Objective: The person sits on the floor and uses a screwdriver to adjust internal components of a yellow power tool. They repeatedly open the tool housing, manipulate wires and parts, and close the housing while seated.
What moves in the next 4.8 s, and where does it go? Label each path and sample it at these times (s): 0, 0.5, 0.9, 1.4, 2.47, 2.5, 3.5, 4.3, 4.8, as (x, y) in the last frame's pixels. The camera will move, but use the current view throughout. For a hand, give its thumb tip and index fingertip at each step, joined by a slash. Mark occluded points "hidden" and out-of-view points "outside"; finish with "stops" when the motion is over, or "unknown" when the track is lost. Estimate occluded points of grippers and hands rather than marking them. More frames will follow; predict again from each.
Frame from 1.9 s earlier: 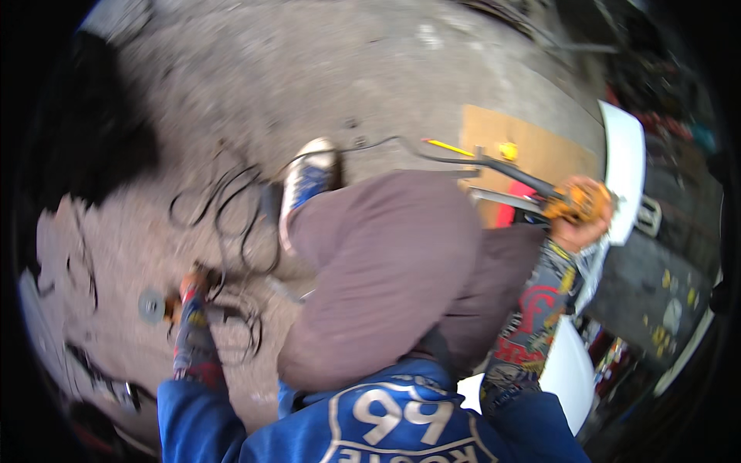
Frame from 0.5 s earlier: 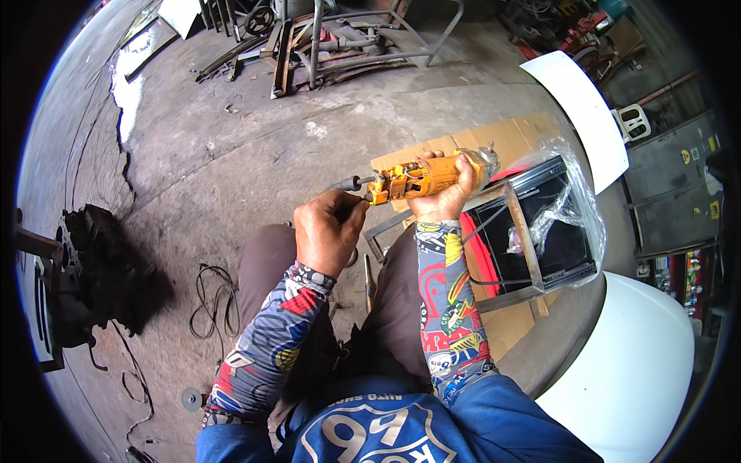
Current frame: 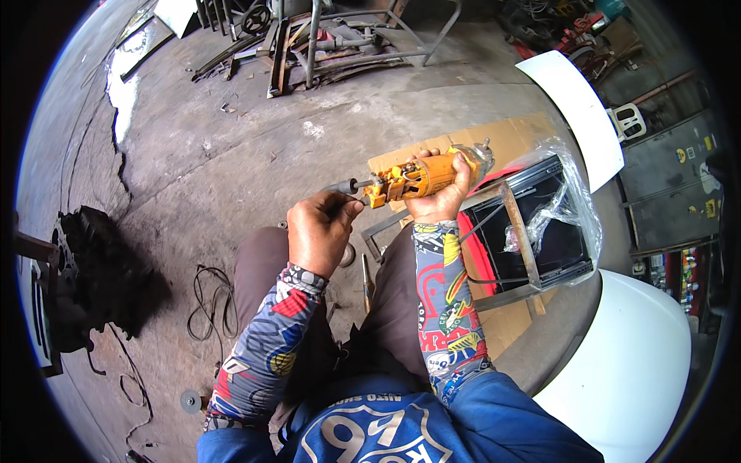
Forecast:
yellow angle grinder: (428, 174) (440, 178) (440, 180) (438, 180) (432, 183) (432, 183) (439, 177) (444, 180) (435, 178)
left hand: (357, 204)/(349, 205) (319, 217)/(314, 221) (314, 215)/(309, 220) (314, 215)/(309, 220) (317, 220)/(311, 224) (317, 220)/(312, 225) (318, 215)/(312, 221) (318, 216)/(314, 220) (319, 203)/(319, 223)
right hand: (460, 154)/(439, 152) (477, 160)/(450, 147) (482, 163)/(450, 146) (471, 164)/(442, 146) (455, 171)/(428, 148) (457, 171)/(429, 148) (475, 157)/(448, 150) (478, 157)/(448, 150) (467, 156)/(438, 152)

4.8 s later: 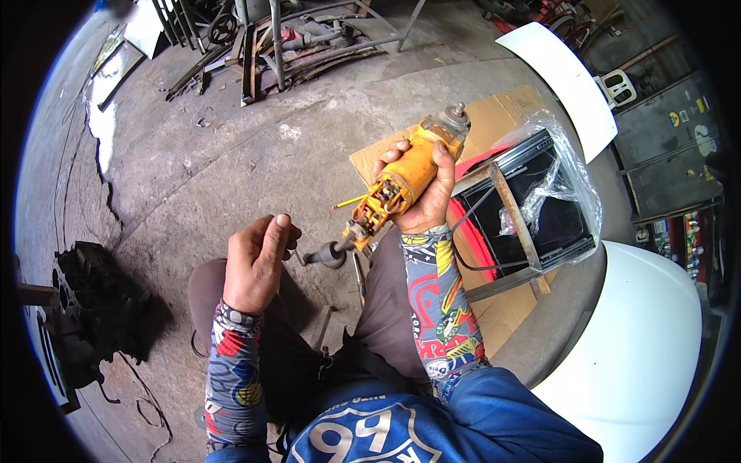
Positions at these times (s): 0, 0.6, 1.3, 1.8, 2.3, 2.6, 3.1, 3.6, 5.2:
yellow angle grinder: (411, 174) (422, 175) (449, 167) (422, 168) (418, 174) (428, 174) (428, 180) (446, 179) (482, 166)
left hand: (287, 219)/(293, 238) (337, 261)/(333, 259) (174, 353)/(180, 345) (167, 330)/(171, 319) (354, 245)/(346, 221) (361, 238)/(360, 214) (349, 225)/(355, 210) (354, 231)/(359, 218) (237, 386)/(236, 397)
right hand: (443, 145)/(411, 144) (454, 147)/(421, 143) (471, 142)/(450, 132) (450, 143)/(431, 137) (438, 144)/(413, 148) (439, 143)/(414, 151) (437, 145)/(412, 155) (436, 172)/(426, 160) (452, 166)/(456, 163)

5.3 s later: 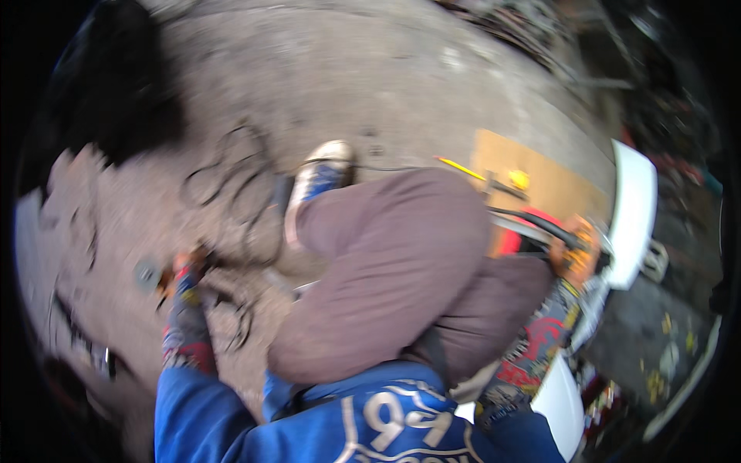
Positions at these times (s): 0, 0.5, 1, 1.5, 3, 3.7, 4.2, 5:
yellow angle grinder: (579, 247) (566, 239) (568, 244) (569, 239) (554, 256) (528, 273) (523, 273) (559, 266)
left hand: (202, 249)/(196, 256) (196, 255)/(187, 257) (198, 254)/(190, 256) (186, 244)/(173, 257) (555, 295)/(561, 286) (528, 303)/(530, 298) (520, 296)/(523, 290) (538, 300)/(533, 298)
right hand: (561, 227)/(560, 227) (592, 221)/(576, 214) (595, 228)/(578, 219) (597, 224)/(580, 215) (591, 235)/(556, 222) (547, 246)/(524, 240) (549, 239)/(523, 231) (585, 263)/(550, 232)

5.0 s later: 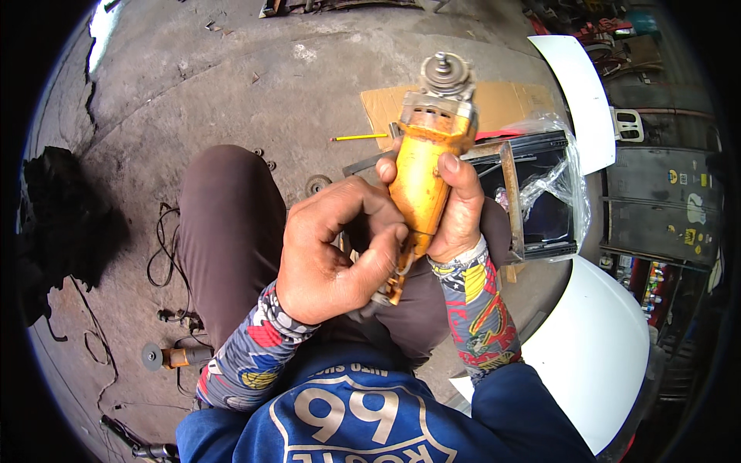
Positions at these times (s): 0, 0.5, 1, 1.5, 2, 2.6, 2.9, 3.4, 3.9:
yellow angle grinder: (425, 174) (446, 174) (467, 177) (484, 183) (480, 187) (471, 185) (456, 175) (431, 179) (416, 181)
left hand: (390, 228)/(381, 229) (373, 235)/(365, 230) (388, 245)/(382, 238) (423, 276)/(436, 253) (408, 236)/(406, 226) (414, 224)/(418, 214) (423, 204)/(432, 191) (411, 202)/(428, 197) (382, 207)/(394, 196)
right hand: (453, 150)/(395, 145) (477, 160)/(431, 136) (514, 182)/(468, 134) (538, 181)/(487, 137) (538, 174)/(488, 135) (519, 154)/(472, 139) (491, 141)/(447, 140) (468, 145)/(415, 145) (440, 134)/(405, 142)

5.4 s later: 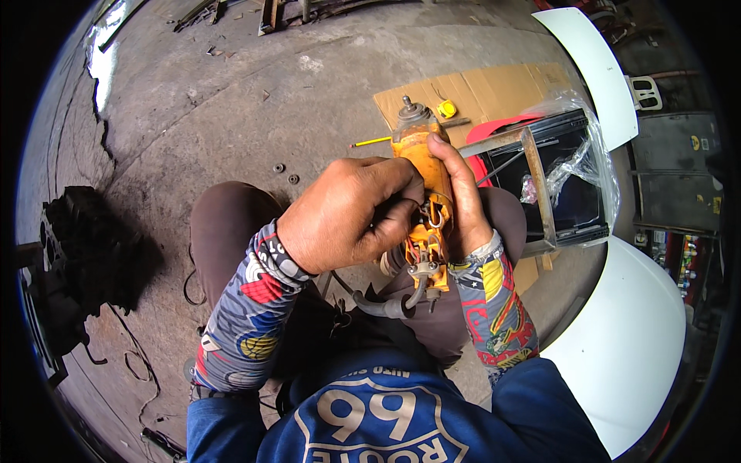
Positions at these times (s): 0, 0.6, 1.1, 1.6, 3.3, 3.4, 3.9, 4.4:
yellow angle grinder: (426, 185) (431, 195) (431, 197) (439, 174) (500, 129) (483, 120) (457, 105) (478, 117)
left hand: (397, 207)/(406, 198) (407, 206)/(424, 192) (408, 207)/(413, 197) (390, 168)/(382, 171) (410, 210)/(389, 132) (425, 193)/(398, 124) (410, 167)/(375, 118) (428, 175)/(397, 151)
right hand: (437, 136)/(406, 142) (443, 140)/(395, 151) (437, 138)/(397, 146) (463, 125)/(424, 140) (540, 120)/(522, 99) (517, 108)/(503, 90) (484, 81)/(472, 69) (545, 97)/(498, 70)

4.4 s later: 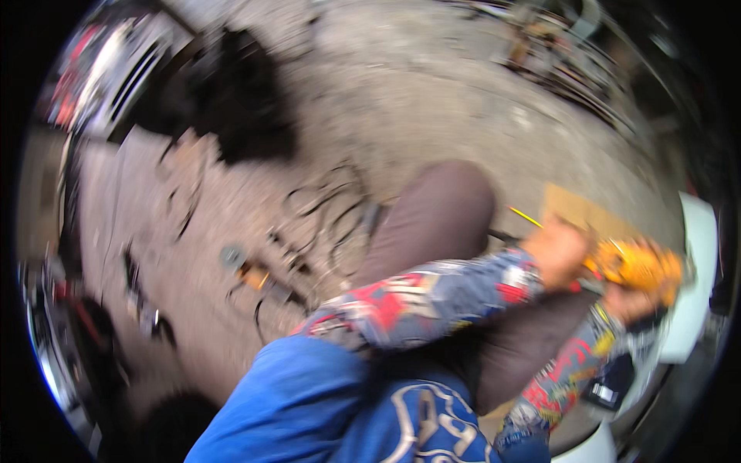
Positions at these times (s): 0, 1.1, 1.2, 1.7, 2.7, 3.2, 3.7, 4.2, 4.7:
yellow angle grinder: (628, 264) (632, 267) (633, 269) (621, 260) (619, 258) (617, 252) (619, 252) (606, 255) (605, 249)
left hand: (577, 276)/(573, 246) (587, 284)/(583, 270) (588, 283)/(583, 271) (580, 275)/(562, 278) (582, 272)/(588, 240) (586, 263)/(592, 252) (587, 258)/(588, 246) (589, 260)/(588, 254) (582, 263)/(583, 249)
right hand: (666, 280)/(653, 242) (658, 268)/(645, 245) (658, 269)/(646, 247) (643, 246)/(631, 239) (640, 241)/(627, 238) (633, 235)/(624, 230) (634, 236)/(625, 228) (630, 236)/(608, 225) (621, 227)/(611, 222)

